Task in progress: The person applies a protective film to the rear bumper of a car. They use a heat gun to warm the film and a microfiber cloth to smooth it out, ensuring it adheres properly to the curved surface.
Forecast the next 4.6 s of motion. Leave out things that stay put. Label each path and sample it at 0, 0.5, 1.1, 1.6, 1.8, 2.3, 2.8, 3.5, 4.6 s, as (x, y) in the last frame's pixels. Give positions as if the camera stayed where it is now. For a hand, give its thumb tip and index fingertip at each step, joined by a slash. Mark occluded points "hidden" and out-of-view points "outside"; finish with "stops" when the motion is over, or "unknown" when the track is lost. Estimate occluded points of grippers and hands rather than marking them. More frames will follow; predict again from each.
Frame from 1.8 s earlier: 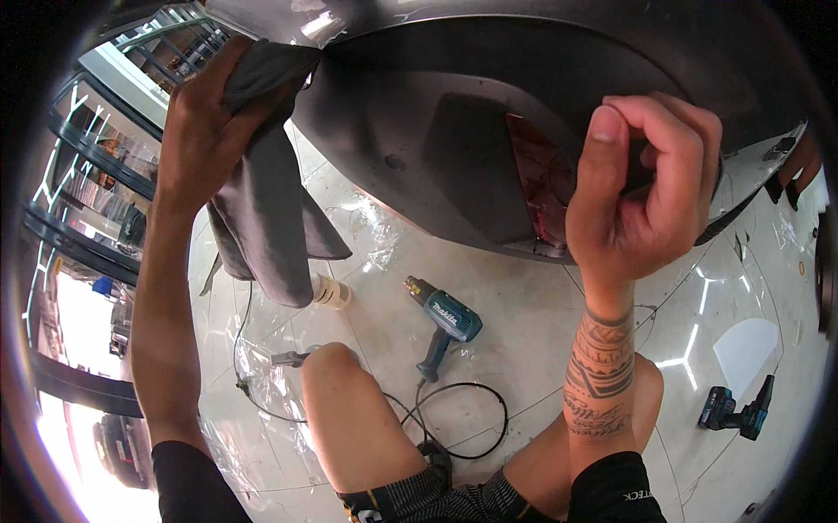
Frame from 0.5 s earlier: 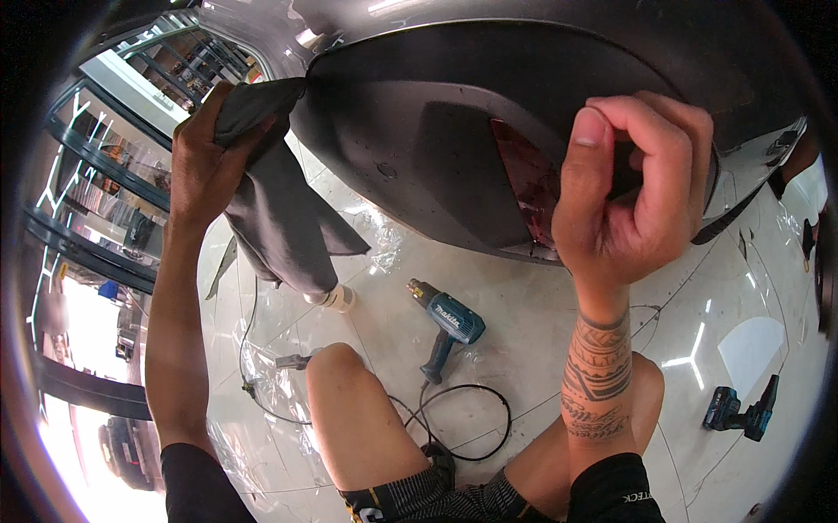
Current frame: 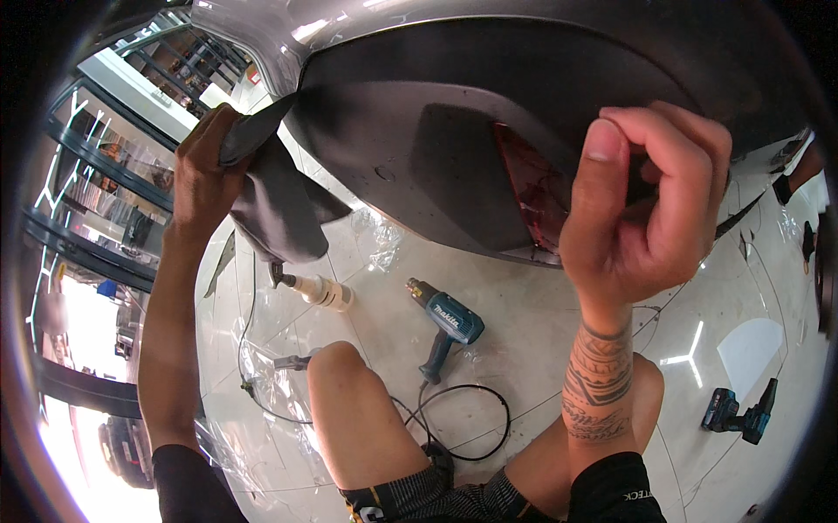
grey microfiber cloth: (275, 190) (256, 189) (266, 186) (276, 182) (267, 192) (287, 202) (278, 225) (491, 325) (339, 342)
grey spray bottle with blue collar: (297, 362) (297, 362) (297, 362) (297, 362) (297, 362) (297, 362) (297, 362) (322, 370) (263, 318)
left hand: (241, 151)/(239, 114) (215, 155)/(203, 123) (209, 136)/(225, 81) (209, 114)/(225, 61) (234, 127)/(232, 75) (257, 141)/(245, 107) (247, 194)/(231, 167) (293, 367)/(288, 352) (283, 304)/(347, 277)
right hand: (605, 120)/(613, 113) (604, 115)/(612, 108) (600, 122)/(607, 106) (599, 118)/(607, 111) (606, 121)/(615, 113) (605, 127)/(613, 117) (561, 180)/(584, 145) (456, 325)/(459, 313) (367, 304)/(376, 301)

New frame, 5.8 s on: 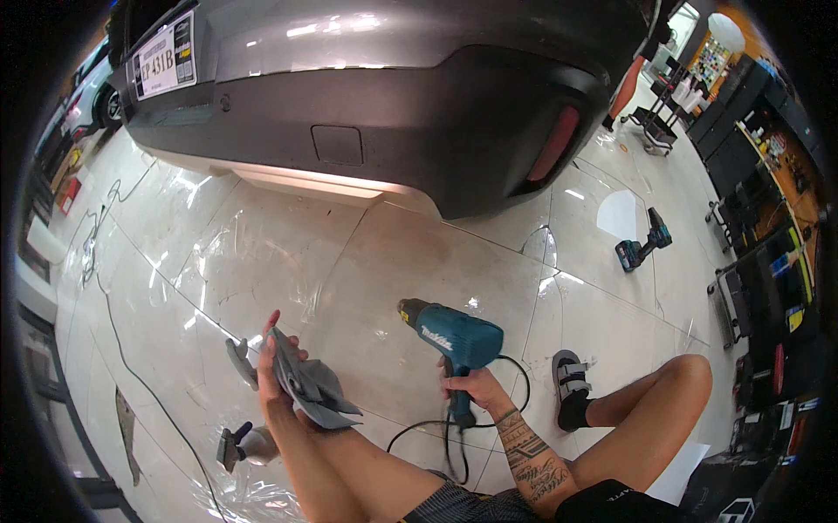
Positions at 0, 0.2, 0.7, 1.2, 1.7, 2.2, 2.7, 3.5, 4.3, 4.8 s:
grey microfiber cloth: (309, 384) (330, 376) (342, 378) (397, 370) (387, 398) (357, 378) (331, 393) (308, 420) (318, 417) (252, 437)
teal corded heat gun: (457, 336) (439, 342) (466, 331) (466, 331) (466, 331) (466, 331) (466, 331) (466, 331) (466, 331) (455, 333)
black and teal cordless blower: (646, 242) (646, 242) (646, 242) (648, 252) (598, 247) (546, 230) (426, 217) (238, 199) (286, 322) (298, 316)
left hand: (269, 341)/(275, 316) (290, 325)/(291, 308) (312, 317)/(304, 302) (374, 324)/(335, 310) (365, 353)/(336, 331) (345, 328)/(332, 309) (317, 343)/(305, 319) (277, 369)/(274, 348) (286, 406)/(283, 390) (237, 492)/(211, 461)
right hand: (446, 384)/(443, 367) (451, 377)/(455, 358) (576, 270)/(572, 273) (640, 255)/(642, 259) (599, 253)/(592, 240) (498, 256)/(506, 240) (396, 235)/(405, 223) (234, 207)/(243, 201) (304, 341)/(301, 319) (472, 365)/(480, 343)

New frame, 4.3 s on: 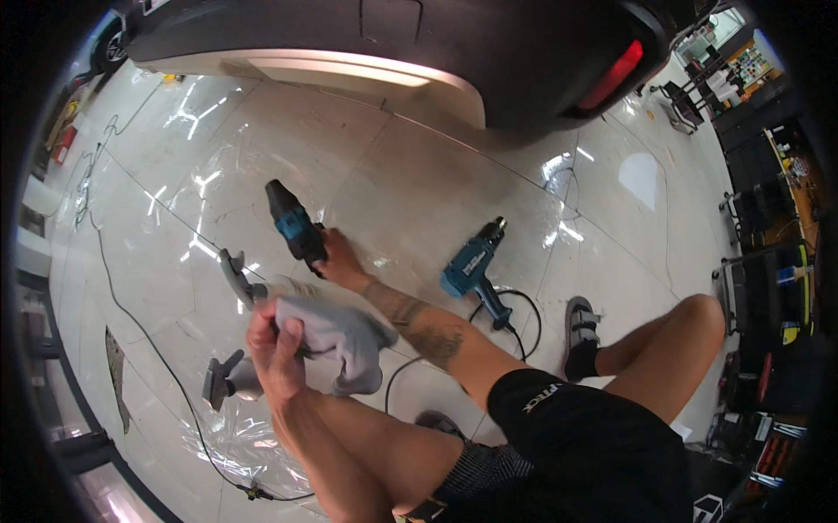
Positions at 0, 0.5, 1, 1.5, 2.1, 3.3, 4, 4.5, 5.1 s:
grey microfiber cloth: (333, 340) (251, 365) (327, 375) (337, 378) (332, 405) (324, 454) outside outside outside
teal corded heat gun: (471, 264) (481, 262) (485, 247) (620, 218) (776, 137) (695, 95) (433, 277) (420, 290) (414, 291)
black and teal cordless blower: (300, 231) (316, 227) stops
left hand: (295, 325)/(293, 306) (229, 439)/(197, 399) (362, 418)/(346, 368) (358, 403)/(360, 342) (348, 408)/(320, 365) (354, 454)/(305, 461) unknown
right hand: (316, 257)/(315, 232) (491, 300)/(502, 278) (495, 289)/(490, 279) (538, 349)/(560, 217) (593, 293)/(609, 168) (526, 259)/(545, 139) (446, 301)/(443, 283) (436, 311)/(432, 296) (439, 313)/(434, 299)

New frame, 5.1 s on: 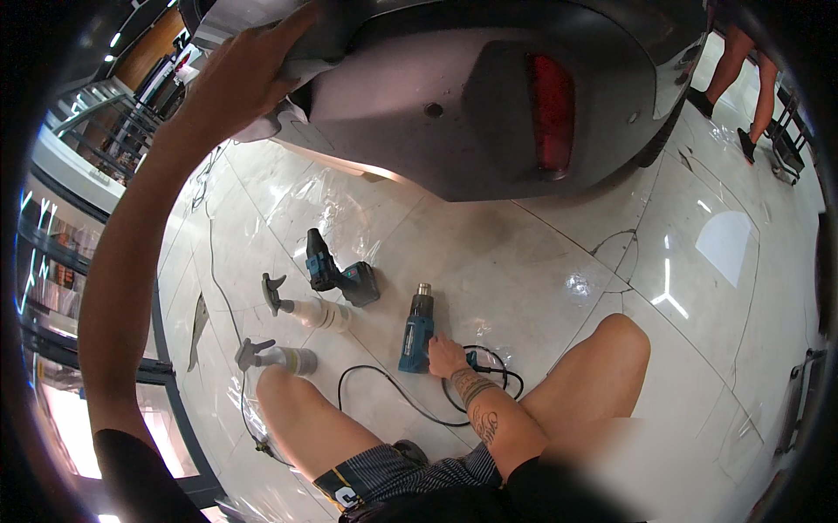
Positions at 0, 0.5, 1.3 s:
grey microfiber cloth: (299, 72) (313, 94) (231, 161)
teal corded heat gun: (418, 335) (434, 329) (417, 311)
left hand: (287, 76)/(312, 18) (290, 118)/(307, 85) (207, 138)/(188, 85)
right hand: (436, 359)/(437, 345) (451, 344)/(455, 339) outside

